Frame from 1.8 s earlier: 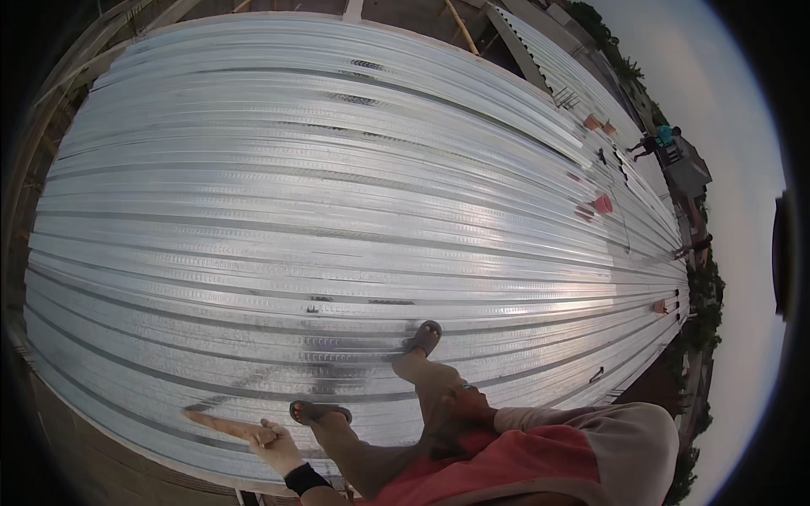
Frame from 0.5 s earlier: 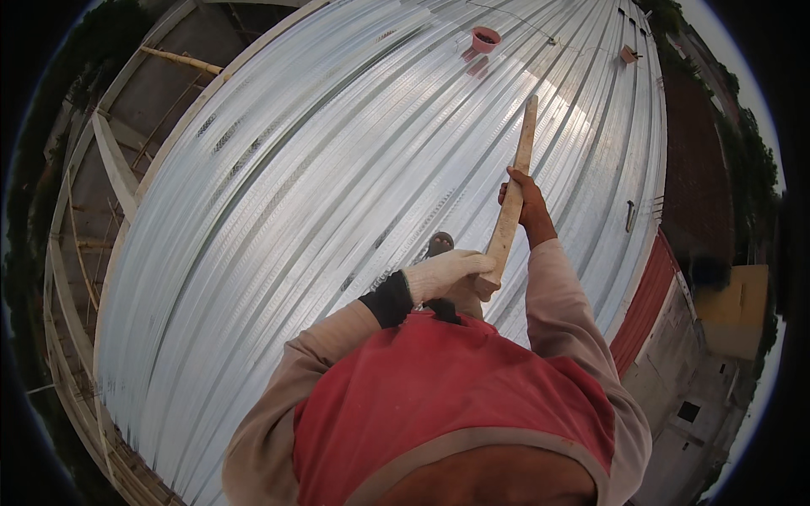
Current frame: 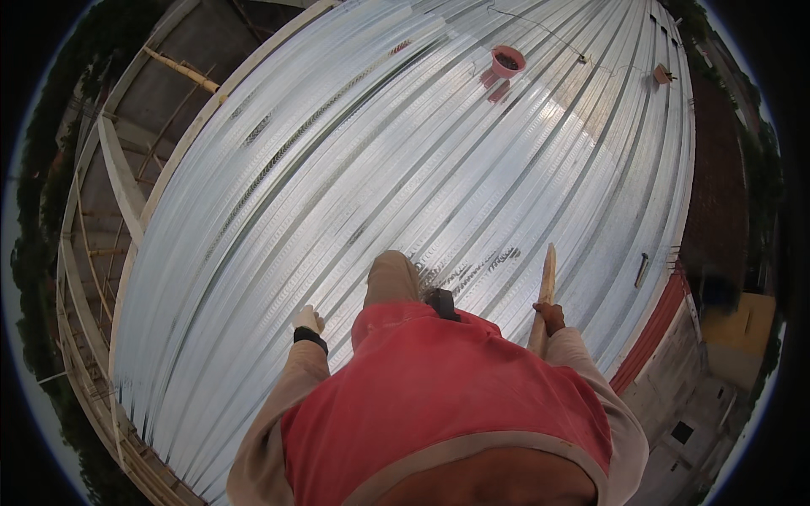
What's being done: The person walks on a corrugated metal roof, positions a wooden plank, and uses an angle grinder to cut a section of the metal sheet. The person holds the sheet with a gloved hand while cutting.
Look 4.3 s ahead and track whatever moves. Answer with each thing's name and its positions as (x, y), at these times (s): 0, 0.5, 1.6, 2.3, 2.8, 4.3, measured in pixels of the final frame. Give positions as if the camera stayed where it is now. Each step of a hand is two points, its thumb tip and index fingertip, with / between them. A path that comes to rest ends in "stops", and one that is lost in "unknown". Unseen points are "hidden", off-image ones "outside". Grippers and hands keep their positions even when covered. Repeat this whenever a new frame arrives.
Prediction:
wooden plank: (544, 304) hidden (507, 13) outside outside outside
left hand: (312, 307)/(314, 310) (376, 156)/(374, 163) (419, 22)/(414, 31) (434, 11)/(434, 18) outside/(451, 1) outside/(353, 2)
right hand: (534, 305)/(548, 312) (514, 233)/(528, 236) (518, 25)/(527, 30) outside outside outside

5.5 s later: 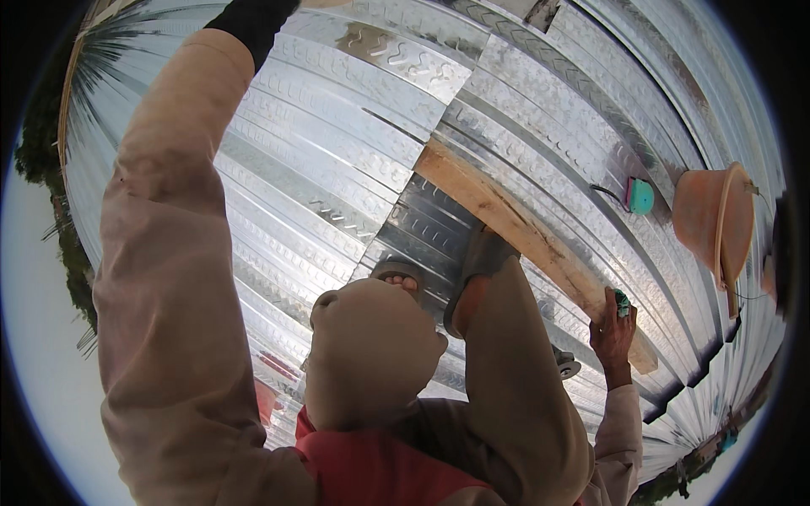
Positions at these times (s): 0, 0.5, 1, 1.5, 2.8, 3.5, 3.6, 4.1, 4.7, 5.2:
wooden plank: (538, 243) (510, 226) (501, 228) (506, 227) (508, 228) (505, 227) (506, 224) (561, 155) (585, 117) (538, 44)
corrugated metal sheet: (285, 89) (267, 84) (253, 62) (260, 59) (283, 52) (256, 58) (248, 57) (291, 82) (282, 121) (257, 122)
small teal cloth wad: (621, 302) (514, 206) (510, 211) (516, 211) (518, 216) (521, 213) (520, 211) (552, 137) (594, 103) hidden
left hand: outside outside (388, 19)/(392, 15) (399, 17)/(400, 16) (405, 26)/(407, 26) (394, 27)/(394, 24) (391, 18)/(392, 13) outside (357, 16)/(353, 11) (325, 10)/(324, 4)
right hand: (597, 321)/(607, 286) (499, 234)/(497, 194) (495, 235)/(494, 201) (497, 236)/(498, 198) (498, 239)/(502, 205) (492, 243)/(502, 201) (493, 238)/(501, 199) (530, 172)/(526, 133) (571, 136)/(569, 94) (455, 99)/(441, 83)

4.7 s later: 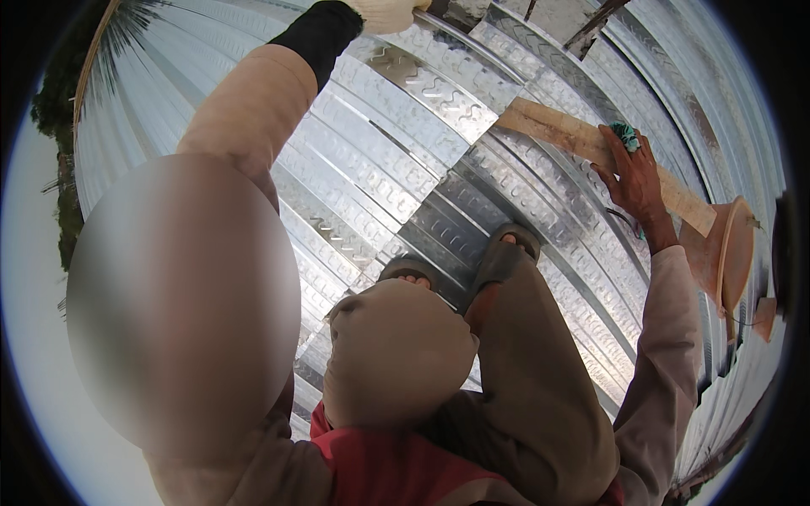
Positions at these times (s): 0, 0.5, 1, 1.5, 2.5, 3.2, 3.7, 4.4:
wooden plank: (610, 153) (583, 78) (545, 54) (519, 13) (486, 2) (449, 53) stops
corrugated metal sheet: (323, 101) (307, 88) (339, 77) (342, 66) (295, 54) (276, 69) (341, 92) (341, 92)
small teal cloth wad: (624, 137) hidden hidden hidden (481, 71) (518, 81) (544, 91) hidden
left hand: (416, 17)/(412, 12) outside (402, 12)/(416, 11) (389, 14)/(397, 14) (421, 47)/(428, 43) (414, 43)/(438, 37) (304, 105)/(300, 82) (298, 223)/(297, 194)
right hand: (599, 167)/(602, 125) (495, 114)/(483, 97) (545, 75)/(551, 81) (496, 25)/(498, 28) (461, 47)/(476, 56) (461, 84)/(472, 84) (532, 96)/(543, 85) (509, 412)/(528, 417)

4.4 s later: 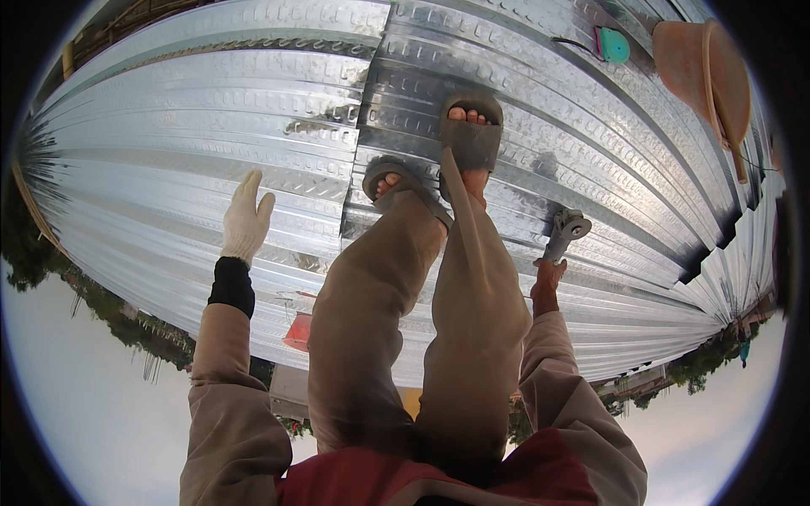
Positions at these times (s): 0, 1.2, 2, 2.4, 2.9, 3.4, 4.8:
corrugated metal sheet: (221, 70) (221, 70) (221, 70) (221, 70) (230, 104) (237, 110) (224, 126)
left hand: (267, 195)/(253, 173) (310, 172)/(292, 148) (339, 198)/(335, 174) (339, 202)/(334, 177) (336, 213)/(332, 191) (328, 227)/(328, 211) (332, 213)/(334, 196)
right hand: (540, 259)/(561, 259) (553, 245)/(573, 248) (373, 93)/(365, 83) (333, 64)/(325, 57) (322, 55)/(316, 48) (320, 49)/(314, 41) (344, 124)/(337, 117)

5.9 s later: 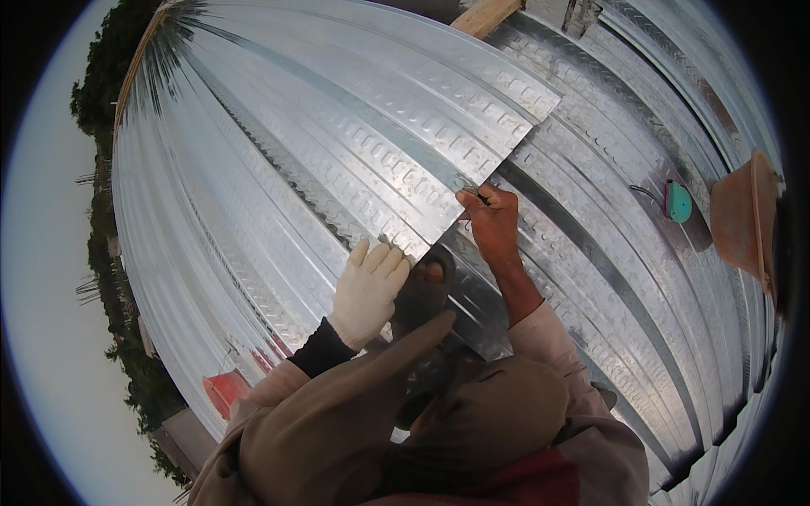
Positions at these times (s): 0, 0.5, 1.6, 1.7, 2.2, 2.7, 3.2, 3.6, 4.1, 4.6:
black corded angle grinder: hidden (585, 417) (602, 395) (595, 399) (611, 404) (593, 360) (671, 218) (527, 186) (658, 222) (564, 190)
corrugated metal sheet: (354, 114) (331, 117) (358, 132) stops
left hand: (391, 288)/(407, 266) (402, 276)/(413, 258) (337, 204)/(334, 180) (327, 192)/(322, 169) (322, 183)/(318, 164) (326, 184)/(322, 167) (324, 183)/(320, 165) (479, 276)/(486, 231) (595, 337)/(607, 283) (575, 313)/(581, 280)
right hand: (457, 196)/(464, 208) (543, 278)/(549, 254) (557, 425)/(571, 416) (568, 431)/(569, 418) (628, 412)/(598, 401) (606, 397)/(577, 367) (650, 313)/(671, 269) (526, 223)/(546, 195) (641, 231)/(637, 212) (562, 208)/(569, 205)

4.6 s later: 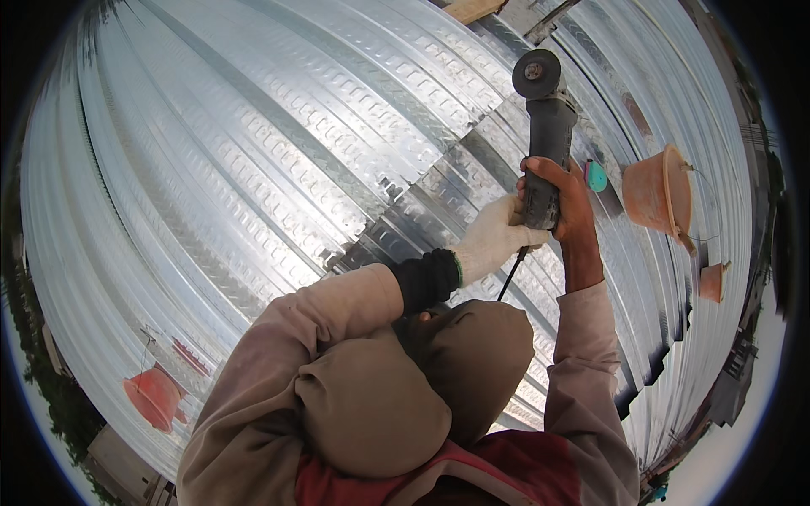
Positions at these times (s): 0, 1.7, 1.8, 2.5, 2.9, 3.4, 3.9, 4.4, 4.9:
black corded angle grinder: (547, 142) (505, 129) (504, 128) (520, 117) (529, 80) (485, 105) stops
left hand: (545, 237)/(538, 218) (297, 160)/(244, 144) (303, 165)/(247, 147) (305, 175)/(250, 148) (307, 172)/(253, 144) (312, 170)/(250, 139) stops
right hand: (534, 159)/(531, 160) (514, 170)/(515, 149) (514, 170)/(514, 148) (536, 152)/(529, 114) (544, 112)/(542, 84) (494, 139)/(494, 118) stops

